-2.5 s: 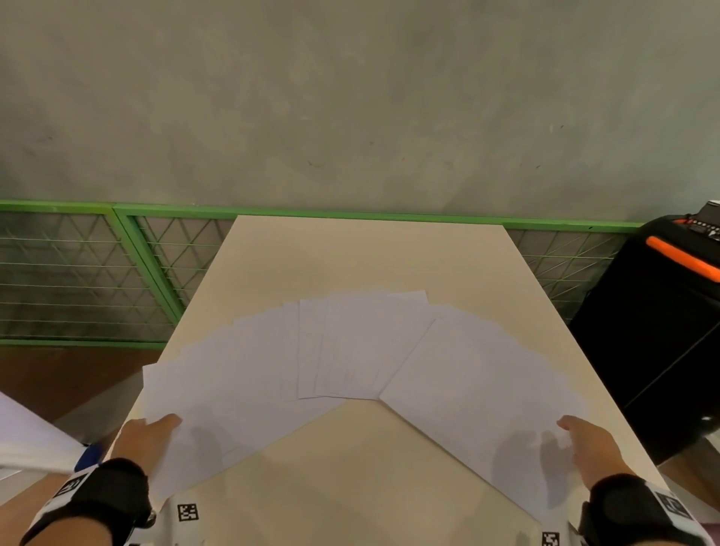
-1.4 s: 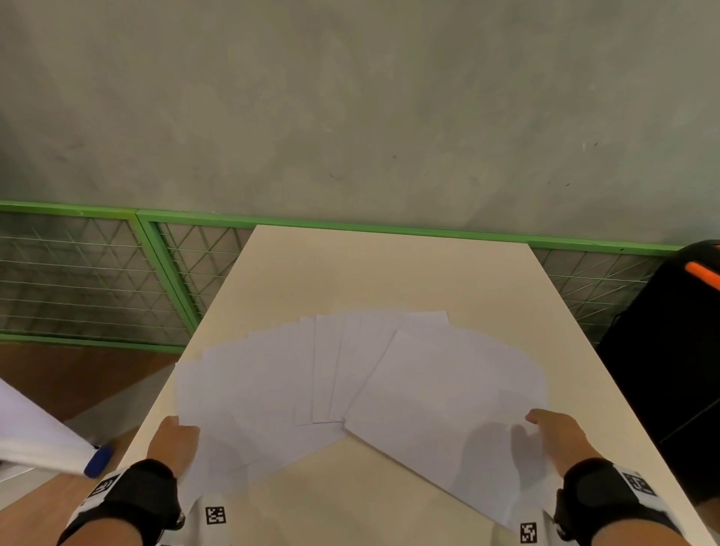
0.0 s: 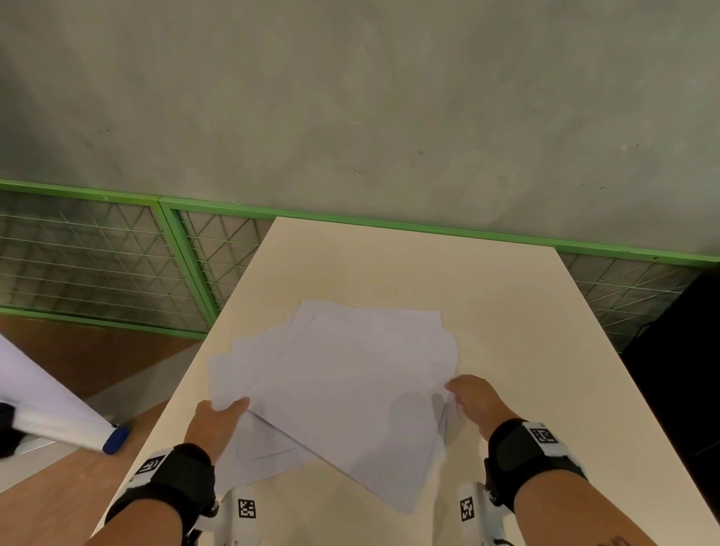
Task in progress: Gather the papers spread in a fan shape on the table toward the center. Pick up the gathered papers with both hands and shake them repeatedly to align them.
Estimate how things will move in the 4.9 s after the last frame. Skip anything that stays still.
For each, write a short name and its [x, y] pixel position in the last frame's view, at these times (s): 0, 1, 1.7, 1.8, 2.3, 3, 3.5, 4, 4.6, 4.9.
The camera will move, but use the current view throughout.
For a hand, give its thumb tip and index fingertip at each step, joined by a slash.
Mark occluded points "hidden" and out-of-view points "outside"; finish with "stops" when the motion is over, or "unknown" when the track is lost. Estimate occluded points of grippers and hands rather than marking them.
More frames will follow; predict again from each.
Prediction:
stack of white paper sheets: [336, 393] [320, 383] [315, 395] [313, 399] [315, 428] [390, 481] [394, 483] [397, 487] [393, 475] [391, 467]
left hand: [246, 401]/[222, 406] [236, 376]/[209, 374] [246, 412]/[233, 404] [244, 420]/[233, 409] [249, 455]/[242, 437] [313, 508]/[319, 480] [308, 446]/[313, 443] [296, 444]/[298, 448] [298, 452]/[271, 425] [302, 455]/[292, 431]
right hand: [443, 388]/[446, 390] [415, 396]/[424, 391] [408, 400]/[406, 392] [411, 405]/[408, 395] [422, 424]/[420, 425] [481, 468]/[503, 459] [481, 485]/[505, 468] [512, 498]/[515, 512] [485, 479]/[494, 473] [476, 476]/[496, 443]

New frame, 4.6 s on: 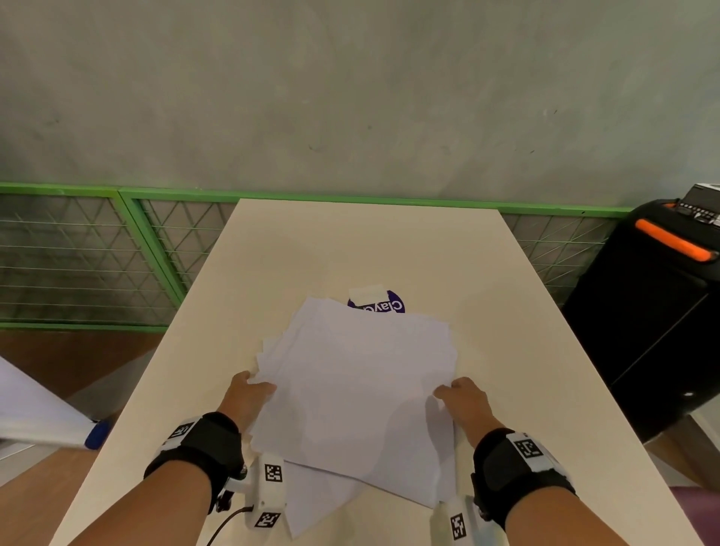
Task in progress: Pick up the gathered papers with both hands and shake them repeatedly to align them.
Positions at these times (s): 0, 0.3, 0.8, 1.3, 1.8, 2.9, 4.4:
stack of white paper sheets: [358, 400] [357, 394] [361, 398] [348, 395] [346, 392] [344, 400] [366, 271]
left hand: [272, 387]/[247, 372] [277, 390]/[267, 375] [270, 385]/[255, 374] [273, 388]/[267, 380] [273, 391]/[262, 394] [275, 395]/[263, 388] [269, 305]/[267, 278]
right hand: [435, 392]/[445, 391] [428, 392]/[446, 369] [429, 380]/[452, 373] [422, 379]/[427, 367] [422, 379]/[442, 377] [418, 392]/[427, 399] [438, 322]/[441, 311]

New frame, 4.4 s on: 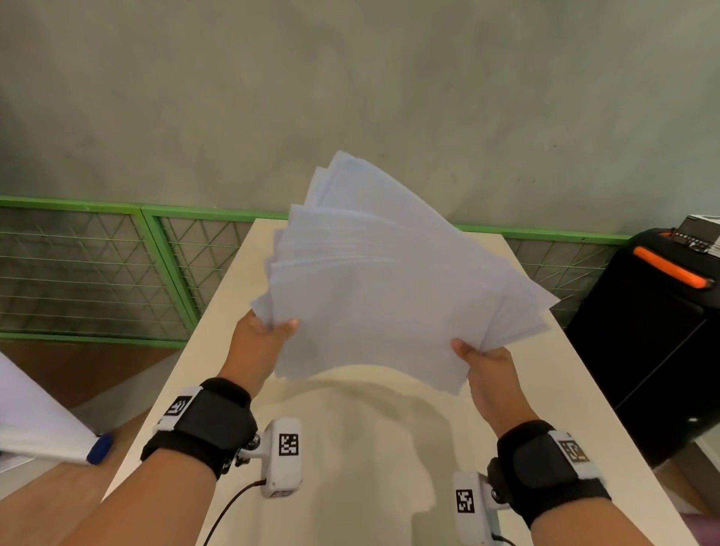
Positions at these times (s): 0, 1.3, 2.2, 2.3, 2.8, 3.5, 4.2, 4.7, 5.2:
stack of white paper sheets: [385, 290] [378, 355] [396, 327] [396, 317] [392, 345] [391, 330] [390, 328] stops
left hand: [295, 320]/[293, 295] [311, 373]/[303, 343] [311, 325]/[314, 317] [313, 320]/[317, 305] [336, 330]/[314, 307] [335, 317]/[322, 298] [333, 325]/[324, 307] [332, 310]/[321, 293] [338, 318]/[321, 299]
right hand: [451, 339]/[454, 330] [447, 368]/[452, 333] [465, 336]/[472, 309] [465, 331]/[473, 301] [454, 353]/[461, 328] [461, 325]/[461, 314] [440, 331]/[443, 316] [448, 323]/[453, 312] [437, 331]/[452, 305]

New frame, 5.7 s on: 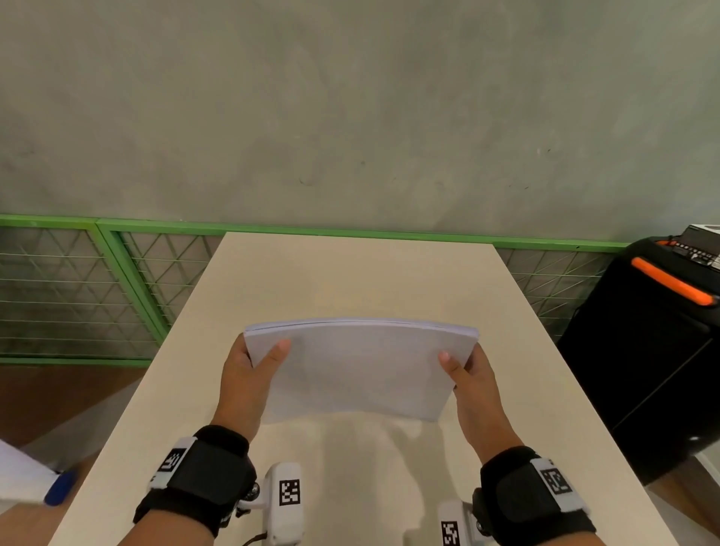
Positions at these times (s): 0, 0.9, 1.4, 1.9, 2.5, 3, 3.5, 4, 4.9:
stack of white paper sheets: [360, 368] [359, 373] [353, 370] [352, 366] [358, 338] [361, 329] [360, 347] stops
left hand: [288, 342]/[281, 330] [299, 368]/[285, 347] [294, 362]/[277, 334] [297, 366]/[285, 347] [306, 309]/[276, 269] [307, 315]/[299, 297] [311, 324]/[302, 304] [316, 320]/[303, 300] [296, 301]/[299, 276]
right hand: [437, 350]/[440, 336] [427, 365]/[432, 348] [429, 352]/[457, 321] [432, 343]/[425, 319] [411, 309]/[402, 310] [427, 343]/[421, 333] [419, 339]/[424, 318] [418, 328]/[437, 294] [421, 324]/[419, 280]

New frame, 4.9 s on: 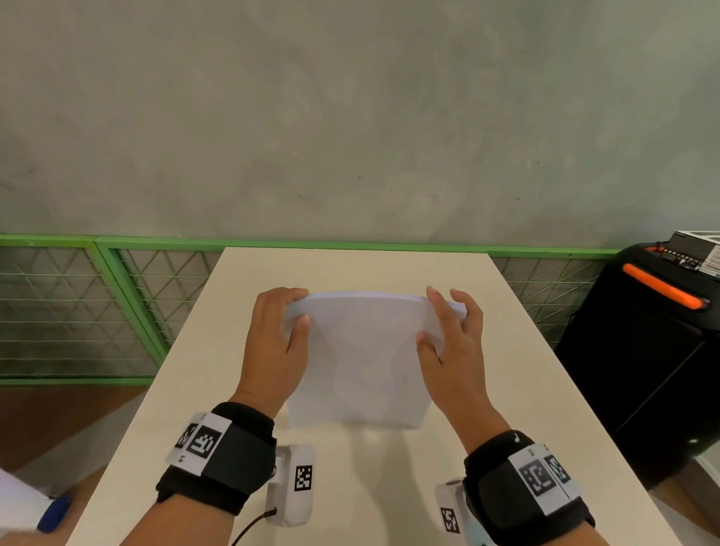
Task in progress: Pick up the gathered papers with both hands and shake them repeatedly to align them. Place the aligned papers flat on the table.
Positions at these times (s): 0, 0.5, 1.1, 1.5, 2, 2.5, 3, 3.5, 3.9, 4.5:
stack of white paper sheets: [363, 358] [364, 359] [364, 360] [364, 357] [363, 356] [363, 358] [365, 357] [366, 358] [380, 358] [369, 334]
left hand: [302, 315]/[304, 291] [302, 319]/[309, 293] [322, 340]/[290, 301] [321, 346]/[305, 321] [310, 338]/[303, 314] [311, 345]/[300, 321] [313, 348]/[308, 325] [323, 354]/[321, 335] [330, 333]/[331, 332] [292, 318]/[237, 283]
right hand: [425, 335]/[421, 292] [425, 334]/[417, 297] [430, 354]/[431, 320] [422, 356]/[418, 326] [424, 348]/[425, 325] [422, 356]/[420, 329] [427, 356]/[422, 330] [428, 308]/[448, 255] [390, 303]/[392, 295] [455, 314]/[452, 299]

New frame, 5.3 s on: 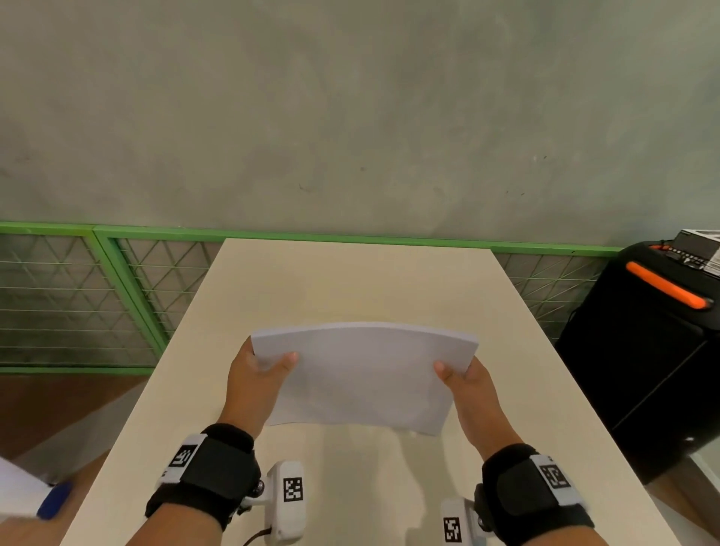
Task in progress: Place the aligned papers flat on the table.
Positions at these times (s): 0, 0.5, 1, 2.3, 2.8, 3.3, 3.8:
left hand: [297, 354]/[286, 338] [285, 331]/[282, 341] [262, 328]/[281, 334] [283, 413]/[282, 395] [288, 409]/[289, 393] [289, 406]/[287, 387] [289, 408]/[273, 400]
right hand: [428, 356]/[432, 348] [438, 353]/[442, 346] [453, 339]/[462, 353] [440, 419]/[433, 410] [443, 411]/[436, 392] [446, 409]/[438, 390] [442, 414]/[439, 398]

